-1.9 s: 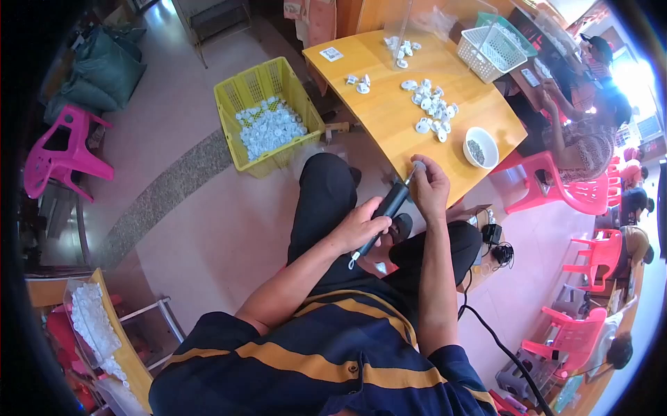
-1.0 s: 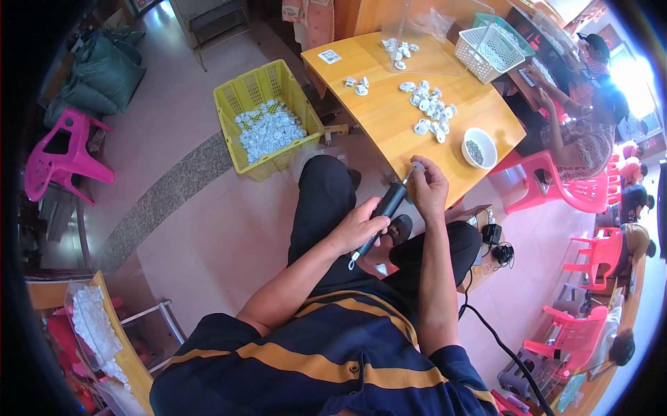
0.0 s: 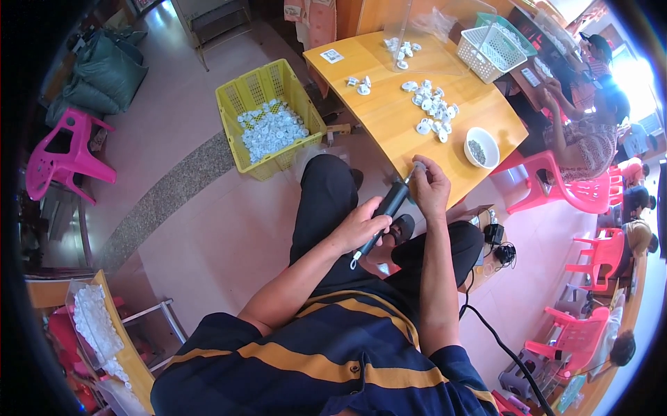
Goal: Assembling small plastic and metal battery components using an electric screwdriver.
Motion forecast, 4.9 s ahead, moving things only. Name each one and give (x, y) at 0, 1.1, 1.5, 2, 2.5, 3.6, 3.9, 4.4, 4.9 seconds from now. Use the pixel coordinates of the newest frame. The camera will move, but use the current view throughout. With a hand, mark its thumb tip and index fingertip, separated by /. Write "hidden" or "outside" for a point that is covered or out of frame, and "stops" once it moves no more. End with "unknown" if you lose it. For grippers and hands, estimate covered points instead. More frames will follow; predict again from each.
black electric screwdriver: hidden (383, 217) (382, 218) (382, 217) (380, 215) (381, 217) (383, 217) (370, 204) (365, 199)
round white plastic part: (420, 166) (418, 167) (417, 168) (417, 168) (416, 168) (418, 166) (421, 167) (412, 142) (370, 87)
right hand: (417, 167)/(416, 159) (416, 171)/(414, 161) (415, 170)/(412, 162) (414, 171)/(412, 161) (413, 170)/(412, 160) (411, 169)/(409, 160) (412, 168)/(410, 160) (407, 143)/(409, 138) (400, 119)/(406, 101)

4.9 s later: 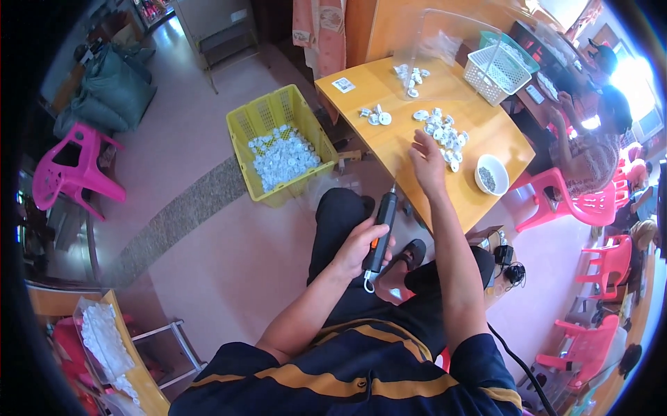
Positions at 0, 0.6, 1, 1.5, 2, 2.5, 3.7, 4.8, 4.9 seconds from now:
black electric screwdriver: (381, 231) (380, 234) (386, 235) (387, 236) (392, 239) (402, 248) (399, 247) (394, 238) (394, 238)
round white plastic part: (436, 158) (436, 158) (436, 158) (436, 158) (436, 158) (436, 158) (436, 158) (431, 177) (430, 178)
left hand: (384, 226)/(389, 226) (388, 231)/(389, 230) (396, 233)/(394, 233) (396, 234)/(398, 232) (399, 238)/(401, 234) (412, 251)/(412, 245) (406, 248)/(407, 245) (402, 240)/(402, 236) (402, 240)/(402, 236)
right hand: (412, 149)/(418, 131) (483, 168)/(486, 167) (483, 170)/(488, 172) (482, 172)/(484, 175) (484, 165)/(483, 171) (441, 188)/(441, 186) (430, 192)/(429, 185) (429, 176)/(430, 170) (428, 178)/(430, 172)

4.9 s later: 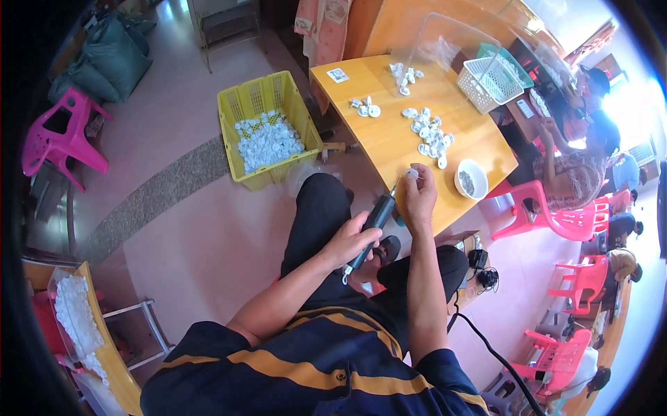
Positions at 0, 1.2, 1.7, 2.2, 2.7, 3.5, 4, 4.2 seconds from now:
round white plastic part: (413, 174) (404, 180) stops
right hand: (410, 174)/(412, 169) (401, 181)/(401, 173) (400, 182)/(400, 174) stops

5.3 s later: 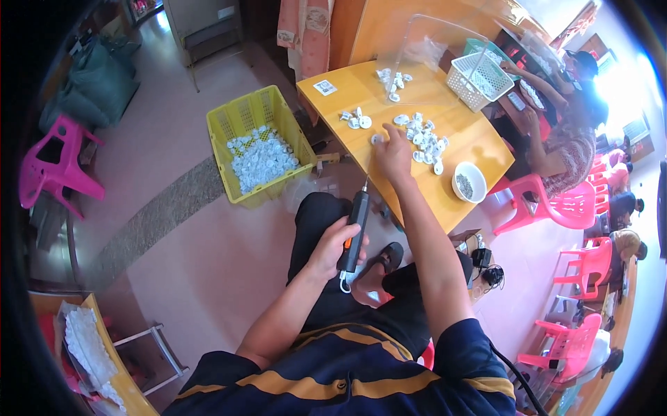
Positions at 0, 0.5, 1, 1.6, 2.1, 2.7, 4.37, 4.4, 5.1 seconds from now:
black electric screwdriver: (354, 230) (356, 236) (358, 235) (360, 238) (360, 239) (362, 241) (379, 255) stops
bunch of white plastic parts: (425, 141) (425, 140) (432, 170) (433, 179) stops
left hand: (356, 225)/(361, 225) (360, 231)/(363, 232) (363, 232)/(367, 232) (366, 235)/(367, 236) (366, 235)/(367, 236) (368, 236)/(369, 237) (390, 261)/(394, 245) (390, 260)/(394, 245) (383, 263)/(389, 252)
right hand: (381, 142)/(386, 127) (393, 136)/(396, 122) (407, 178)/(409, 164) (461, 176)/(462, 172) (456, 173)/(457, 175) (459, 171)/(463, 172) (426, 209)/(427, 199) (426, 208)/(426, 200) (422, 210)/(421, 198)

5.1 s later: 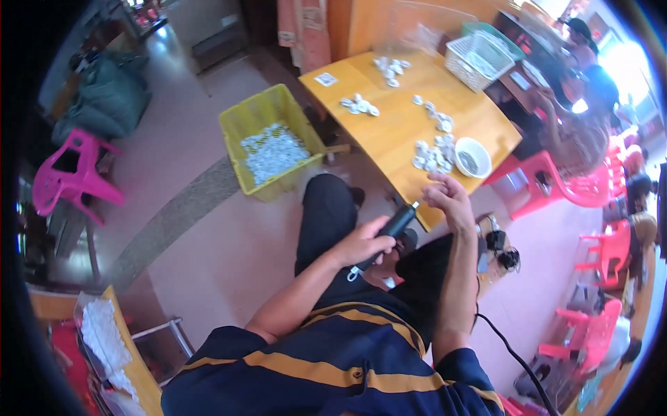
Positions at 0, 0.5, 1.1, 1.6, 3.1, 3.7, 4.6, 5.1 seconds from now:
round white plastic part: hidden (445, 197) (438, 189) (434, 191) (429, 192) (427, 193) stops
right hand: (431, 190)/(429, 179) (444, 198)/(447, 187) (438, 189)/(440, 179) (430, 190)/(436, 186) (428, 189)/(425, 185) (426, 190)/(423, 186) (422, 193)/(420, 188) unknown

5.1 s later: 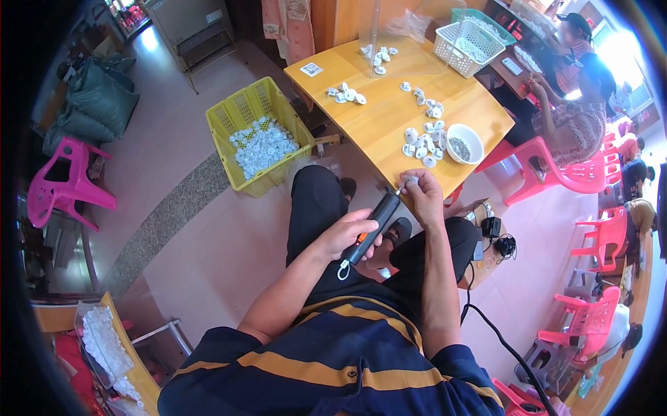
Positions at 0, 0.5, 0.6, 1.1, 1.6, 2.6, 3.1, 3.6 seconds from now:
black electric screwdriver: (373, 228) (372, 228) (372, 228) (372, 227) (371, 220) (361, 213) stops

